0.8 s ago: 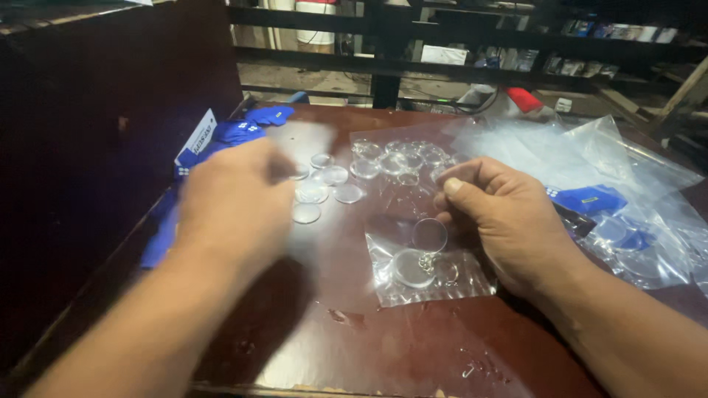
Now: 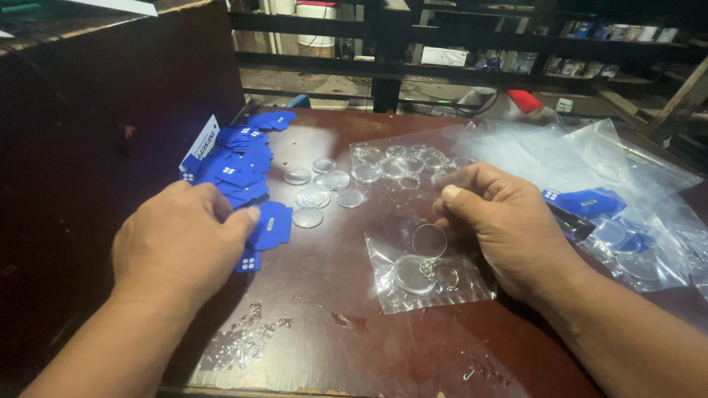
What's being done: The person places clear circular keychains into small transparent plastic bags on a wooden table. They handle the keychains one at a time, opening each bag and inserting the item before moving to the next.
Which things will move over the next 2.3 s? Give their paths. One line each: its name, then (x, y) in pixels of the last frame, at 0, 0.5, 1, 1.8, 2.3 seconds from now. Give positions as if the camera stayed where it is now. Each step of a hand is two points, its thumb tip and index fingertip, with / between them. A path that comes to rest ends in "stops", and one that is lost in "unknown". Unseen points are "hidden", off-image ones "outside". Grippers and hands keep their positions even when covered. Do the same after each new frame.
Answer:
flat blue cutout card: (269, 226) (271, 229) (266, 201) (272, 197) (285, 186)
left hand: (257, 209)/(235, 231) (278, 213)/(241, 235) (259, 209)/(235, 226) (250, 201)/(268, 203) (290, 212)/(285, 194)

